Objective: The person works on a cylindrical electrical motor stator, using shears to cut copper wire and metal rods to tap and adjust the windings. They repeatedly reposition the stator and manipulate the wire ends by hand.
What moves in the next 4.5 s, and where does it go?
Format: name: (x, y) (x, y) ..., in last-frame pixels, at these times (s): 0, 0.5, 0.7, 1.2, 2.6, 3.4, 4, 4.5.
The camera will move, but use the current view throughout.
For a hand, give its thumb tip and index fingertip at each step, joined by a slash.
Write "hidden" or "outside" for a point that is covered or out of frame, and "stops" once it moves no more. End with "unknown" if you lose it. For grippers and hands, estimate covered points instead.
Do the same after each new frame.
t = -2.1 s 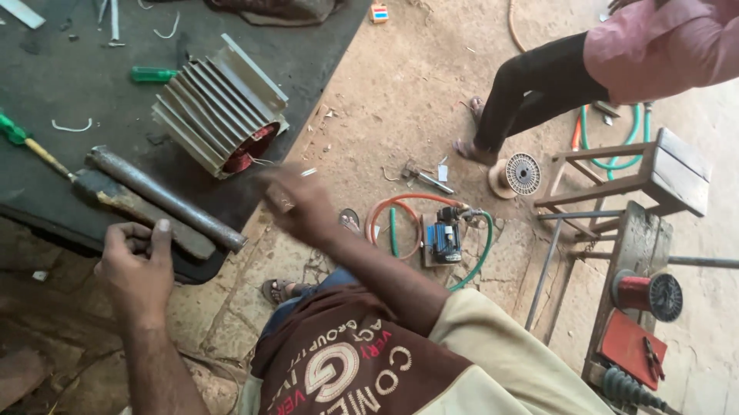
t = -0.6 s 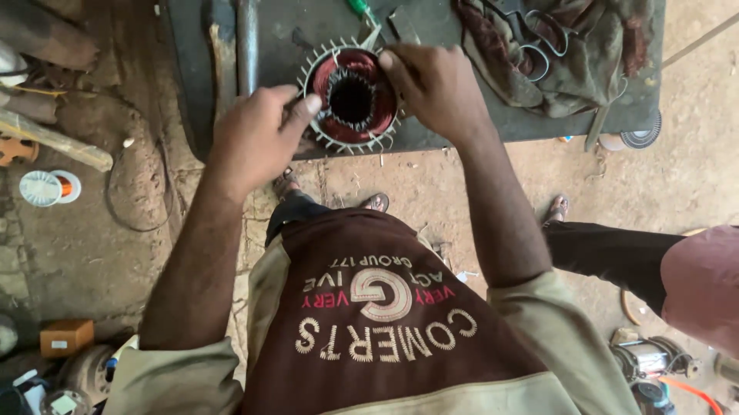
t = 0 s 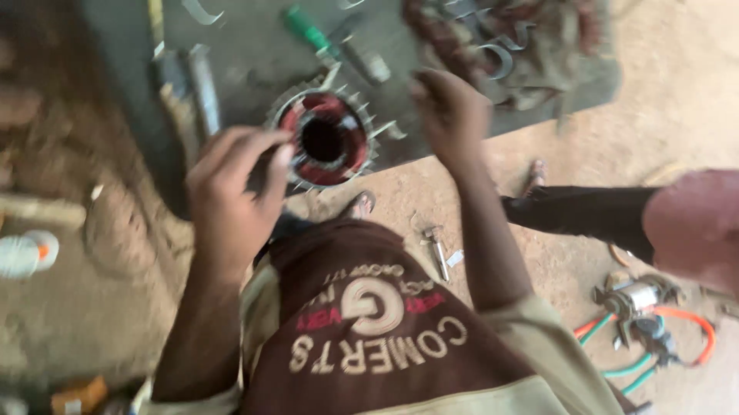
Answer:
finned motor stator with copper windings: (323, 136) (323, 136) (296, 129) (298, 147) stops
short flat wooden wedge: (367, 60) (377, 53) (422, 94) (364, 157) hidden hidden hidden hidden
left hand: (285, 152)/(282, 142) (365, 190)/(373, 179) (364, 153)/(366, 142) (350, 129)/(351, 118) (325, 122)/(334, 110) (329, 120)/(335, 107) stops
right hand: (410, 95)/(417, 71) (373, 81)/(383, 32) (425, 88)/(430, 56) (405, 153)/(379, 148) (396, 147)/(354, 149) (384, 149)/(352, 152) (376, 150)/(358, 144) (378, 159)/(359, 157)

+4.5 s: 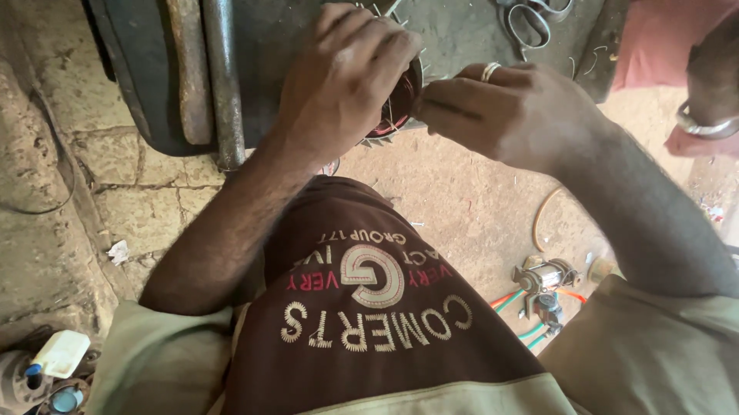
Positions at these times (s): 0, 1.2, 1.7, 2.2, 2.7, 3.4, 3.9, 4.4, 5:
finned motor stator with copper windings: (372, 78) (376, 83) (371, 83) (372, 80) (371, 77) (371, 84) (381, 91) (390, 91) (376, 57)
short flat wooden wedge: hidden hidden hidden hidden hidden (434, 116) outside stops
white binding thread: (389, 115) (389, 115) (389, 115) (389, 115) (389, 115) (389, 115) (404, 134) (416, 150) (381, 123)
left hand: (393, 56)/(409, 41) (395, 56)/(406, 43) (399, 60)/(407, 41) (399, 58)/(405, 42) (402, 52)/(410, 39) (403, 57)/(411, 42) (399, 112)/(406, 106) (392, 115)/(401, 107) (368, 81)/(343, 87)
right hand: (450, 119)/(432, 110) (434, 113)/(423, 106) (411, 128)/(422, 121) (413, 137)/(419, 129) (421, 142)/(425, 123) (452, 117)/(455, 110) (429, 146)/(439, 133) (434, 161)/(432, 167) (448, 216)/(427, 217)

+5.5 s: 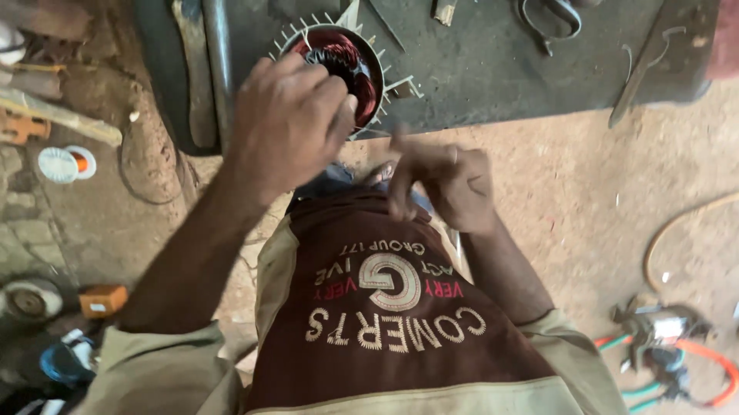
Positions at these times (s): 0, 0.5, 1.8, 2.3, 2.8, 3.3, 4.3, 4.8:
finned motor stator with copper windings: (331, 78) (324, 65) (327, 57) (365, 24) stops
white binding thread: (372, 131) (368, 119) (340, 97) (362, 64) (400, 90) (405, 103) (374, 86) (397, 89)
left hand: (352, 100)/(331, 108) (347, 137)/(329, 126) (313, 44)/(306, 53) (401, 129)/(397, 89) (389, 87)/(386, 65) (395, 75)/(390, 79) (355, 0)/(349, 21) (367, 16)/(367, 30)
right hand: (433, 181)/(382, 154) (360, 138)/(377, 120) (360, 102)/(358, 136) (435, 186)/(434, 190) (424, 120)/(429, 122) (428, 122)/(431, 136) (400, 131)/(403, 150) (428, 111)/(415, 121)

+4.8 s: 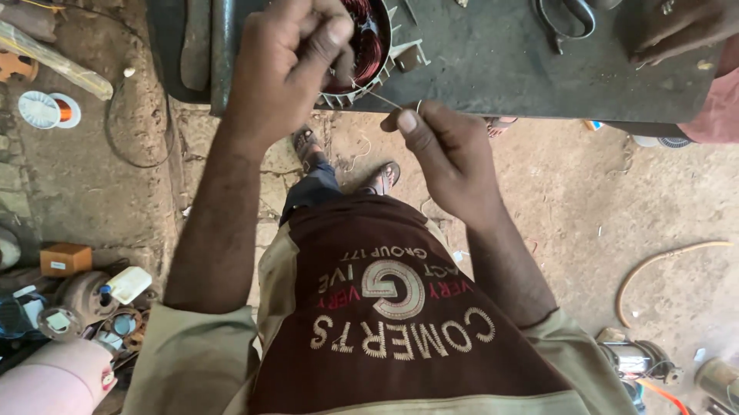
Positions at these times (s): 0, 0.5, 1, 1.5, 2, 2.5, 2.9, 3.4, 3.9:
large metal shears: (568, 14) (568, 14) outside (523, 27) (454, 116) (496, 139) (473, 164) (474, 189) (430, 164)
white binding thread: (375, 96) (364, 90) (359, 85) (353, 78) (353, 78) (359, 70) (364, 63) (370, 55) (369, 47)
left hand: (343, 16)/(345, 31) (368, 56)/(343, 43) (328, 83)/(332, 74) (445, 170)/(431, 100) (480, 132)/(478, 81) (342, 87)/(341, 21) (342, 62)/(336, 46) (345, 59)/(350, 43) (357, 51)/(345, 57)
right hand: (406, 120)/(394, 129) (418, 170)/(404, 139) (534, 3)/outside (523, 80)/(525, 67) (504, 204)/(464, 174) (465, 222)/(467, 209) (451, 240)/(443, 219) (502, 246)/(460, 242) (483, 199)/(439, 231)

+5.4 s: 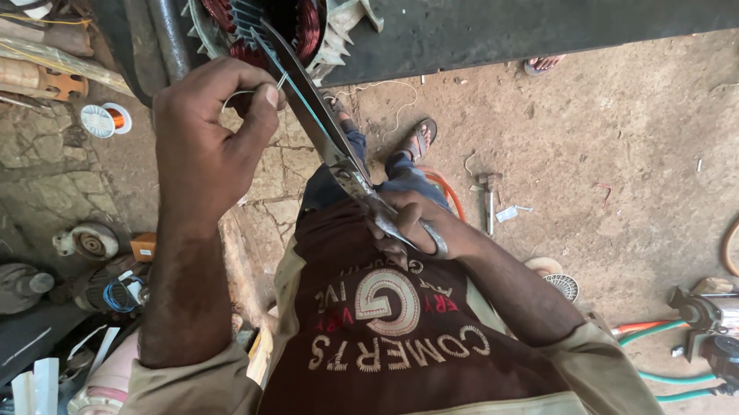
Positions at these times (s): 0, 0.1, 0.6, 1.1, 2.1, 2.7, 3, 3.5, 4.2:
finned motor stator with copper windings: (263, 23) (263, 23) (263, 23) (263, 23) (263, 23) (269, 95) (245, 43) (239, 63) (244, 75)
large metal shears: (351, 179) (348, 178) (342, 178) (489, 86) outside outside stops
white binding thread: (275, 85) (275, 86) (271, 87) (258, 170) hidden hidden hidden hidden hidden
left hand: (265, 92)/(271, 100) (269, 87)/(273, 101) (260, 88)/(266, 96) (281, 167)/(291, 170) (183, 142)/(135, 102) (155, 94)/(263, 99) (76, 103)/(185, 48) (147, 106)/(174, 43) (164, 67)/(186, 21)
right hand: (391, 224)/(381, 234) (389, 225)/(379, 235) (390, 217)/(385, 239) (470, 128)/(483, 132) (482, 28)/(469, 38) (287, 24)/(322, 38) (375, 62)/(387, 53) (393, 108)/(408, 49) (270, 146)/(294, 108)

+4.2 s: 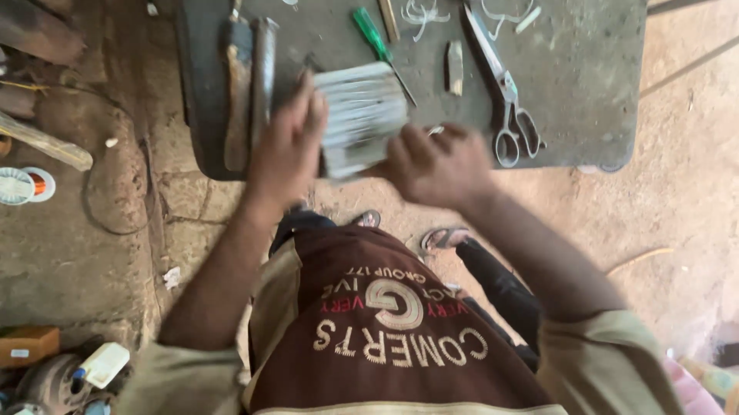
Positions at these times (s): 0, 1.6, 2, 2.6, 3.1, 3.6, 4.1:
white binding thread: hidden hidden (384, 150) (388, 165) (377, 192) (397, 196) (385, 188)
right hand: (369, 172)/(393, 144) (322, 149)/(329, 132) (368, 156)/(379, 151) (384, 167)/(387, 158) (375, 201)/(377, 198) (404, 200)/(397, 195) (397, 201)/(397, 186)

